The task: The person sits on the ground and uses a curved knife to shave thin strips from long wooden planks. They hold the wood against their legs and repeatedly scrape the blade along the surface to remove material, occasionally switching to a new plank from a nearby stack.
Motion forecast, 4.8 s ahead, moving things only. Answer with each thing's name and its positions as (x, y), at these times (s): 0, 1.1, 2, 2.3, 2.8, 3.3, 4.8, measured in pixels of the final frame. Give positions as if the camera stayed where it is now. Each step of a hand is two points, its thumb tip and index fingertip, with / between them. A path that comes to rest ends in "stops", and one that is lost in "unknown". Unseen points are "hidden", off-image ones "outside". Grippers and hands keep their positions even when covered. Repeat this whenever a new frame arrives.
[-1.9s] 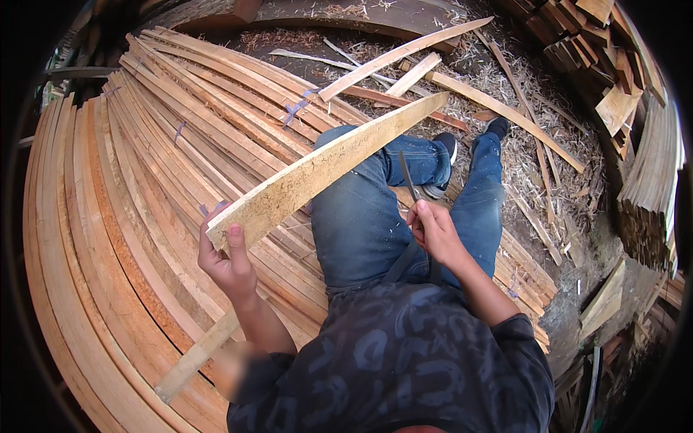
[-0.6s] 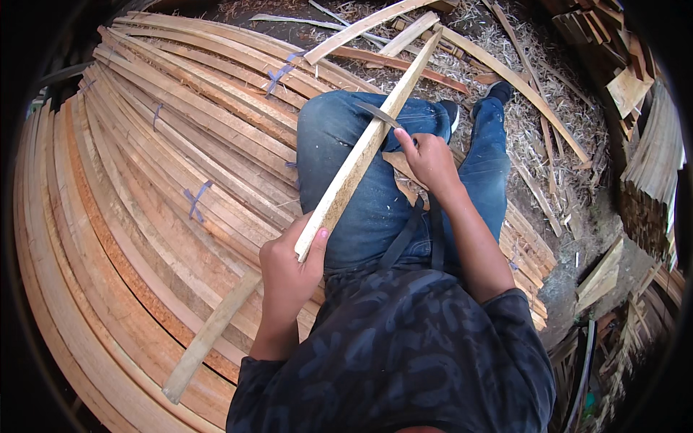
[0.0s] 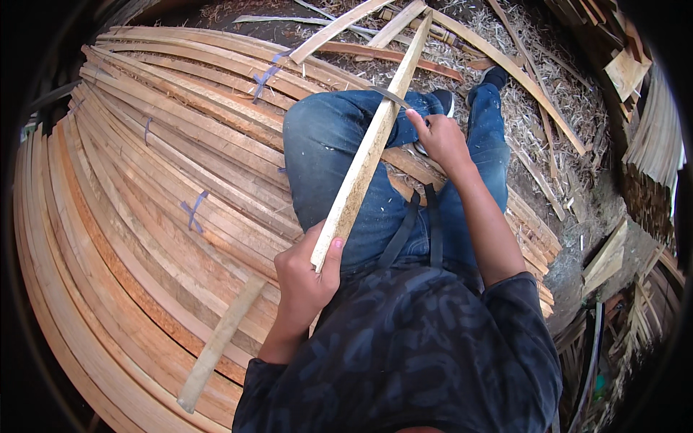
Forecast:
long pale wooden plank: (371, 146) (343, 171) (339, 166) (353, 154) (356, 156) (352, 163) (361, 113)
curved knife with dark handle: (401, 103) (340, 189) (338, 183) (355, 190) (365, 193) (369, 143) (408, 43)
left hand: (336, 239)/(332, 223) (266, 302)/(258, 294) (301, 277)/(319, 268) (324, 280)/(330, 268) (336, 274)/(341, 256) (336, 271)/(344, 254) (341, 263)/(345, 249)
right hand: (408, 112)/(427, 137) (349, 200)/(384, 200) (350, 196)/(383, 194) (364, 203)/(398, 198) (374, 205)/(407, 200) (379, 154)/(417, 153) (414, 58)/(447, 74)

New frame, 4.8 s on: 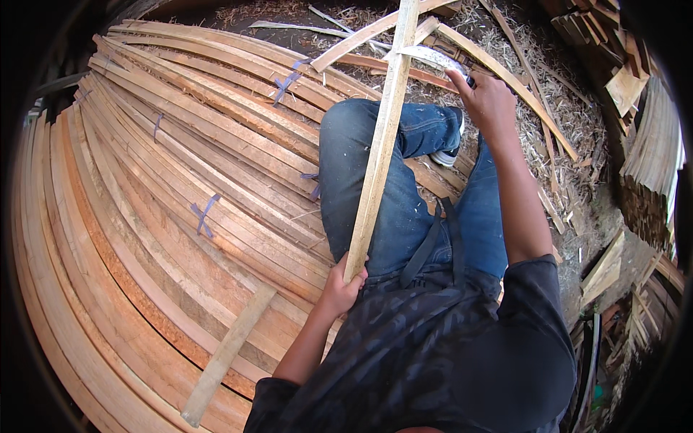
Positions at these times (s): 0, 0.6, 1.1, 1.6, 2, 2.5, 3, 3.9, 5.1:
long pale wooden plank: (387, 124) (382, 108) (393, 84) (383, 78) (377, 80) (402, 107) (393, 84) (407, 95) (400, 75)
curved knife with dark handle: (439, 60) (413, 59) (484, 13) outside outside (430, 65) (442, 19) (442, 55) outside
left hand: (362, 273)/(366, 258) (360, 271)/(365, 258) (360, 270)/(364, 258) (356, 275)/(360, 260) (347, 280)/(352, 266) (326, 299)/(331, 292) (332, 294)/(337, 283) (332, 286)/(334, 279) (328, 283)/(333, 277)
right hand: (446, 75)/(471, 91) (415, 69)/(450, 79) (492, 28)/(507, 56) (442, 2)/(471, 32) outside/(485, 9) (440, 72)/(467, 86) (454, 20)/(481, 43) (453, 59)/(483, 74) outside/(494, 20)

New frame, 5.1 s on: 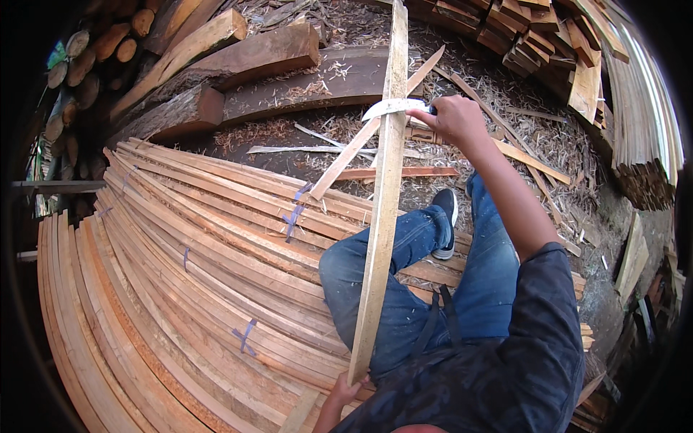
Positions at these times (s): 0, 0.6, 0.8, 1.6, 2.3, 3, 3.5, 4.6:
long pale wooden plank: (388, 186) (407, 175) (401, 174) (412, 167) (422, 168) (418, 204) (415, 238) (376, 260)
curved knife with dark handle: (404, 105) (423, 98) (428, 68) (437, 47) (463, 15) (501, 165) (449, 271) (398, 293)
left hand: (363, 379)/(367, 373) (362, 380)/(366, 373) (360, 380)/(366, 373) (359, 378)/(364, 371) (361, 379)/(365, 373) (392, 381)/(370, 367) (396, 374)/(367, 362) (390, 337)/(361, 329)
right hand: (416, 107)/(450, 116) (432, 105)/(465, 116) (435, 72)/(470, 87) (439, 54)/(475, 71) (467, 24)/(498, 50) (502, 176)/(514, 198) (450, 282)/(465, 282) (405, 301)/(432, 284)

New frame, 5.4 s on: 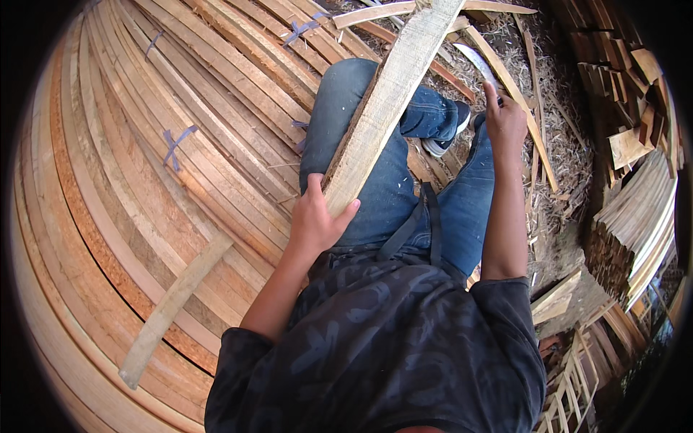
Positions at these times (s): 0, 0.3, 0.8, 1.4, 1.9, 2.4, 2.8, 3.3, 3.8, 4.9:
long pale wooden plank: (392, 92) (388, 81) (387, 75) (389, 61) (387, 56) (392, 50) (389, 36) (396, 41) (388, 35) (406, 39)
curved knife with dark handle: (481, 67) (456, 97) (399, 118) (429, 90) (436, 33) (410, 79) (409, 57) (500, 18) (437, 15) (450, 63)
left hand: (355, 200)/(323, 178) (354, 198)/(323, 177) (354, 195)/(324, 176) (349, 198)/(320, 177) (348, 196)/(321, 175) (346, 198)/(319, 177) (347, 195)/(320, 175) (346, 197)/(317, 175) (341, 198)/(316, 174) (313, 239)/(296, 212)
right hand: (482, 84)/(494, 104) (461, 115)/(482, 133) (404, 131)/(441, 136) (442, 99)/(465, 117) (438, 50)/(463, 65) (441, 92)/(448, 92) (442, 69)/(444, 63) (502, 45)/(507, 49) (463, 33)/(469, 37) (469, 78)/(472, 81)

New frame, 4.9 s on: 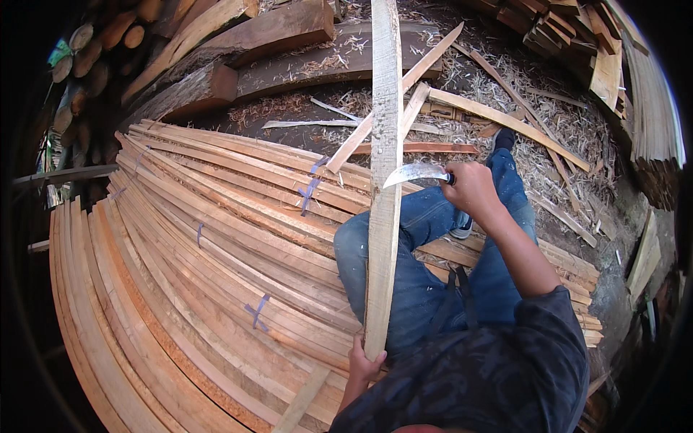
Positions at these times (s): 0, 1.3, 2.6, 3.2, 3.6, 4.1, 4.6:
long pale wooden plank: (387, 157) (384, 153) (377, 138) (410, 166) (421, 173) (424, 178) (427, 172)
curved knife with dark handle: (422, 171) (394, 114) (404, 58) (446, 203) (479, 130) (480, 126) (519, 89)
left hand: (387, 350)/(368, 335) (397, 348)/(375, 336) (395, 346)/(375, 334) (387, 375)/(367, 365) (377, 374)/(360, 361) (376, 375)/(360, 360) (370, 372)/(354, 356)
right hand: (443, 174)/(448, 172) (426, 111)/(431, 111) (433, 76)/(441, 77) (469, 194)/(479, 200) (499, 151)/(504, 150) (502, 141)/(506, 139) (534, 122)/(541, 126)

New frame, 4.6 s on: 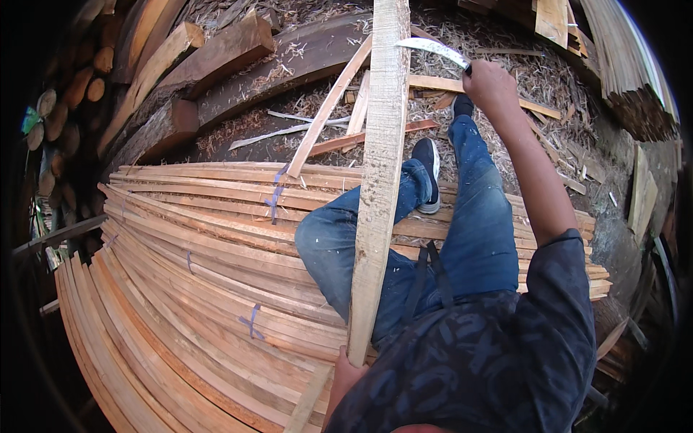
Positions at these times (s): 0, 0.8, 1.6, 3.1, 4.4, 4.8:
long pale wooden plank: (383, 157) (387, 143) (370, 142) (352, 164) (400, 186) (386, 201)
curved knife with dark handle: (442, 51) (465, 44) (401, 106) (413, 141) (413, 238) (412, 237)
left hand: (368, 362)/(350, 349) (365, 363)/(341, 345) (364, 363)/(348, 345) (341, 364)/(342, 360) (375, 353)/(349, 353) (378, 367)/(374, 355)
right hand: (466, 78)/(476, 81) (484, 68)/(491, 69) (442, 98)/(449, 96) (424, 157)/(431, 158) (423, 247)/(442, 245) (421, 245)/(441, 243)

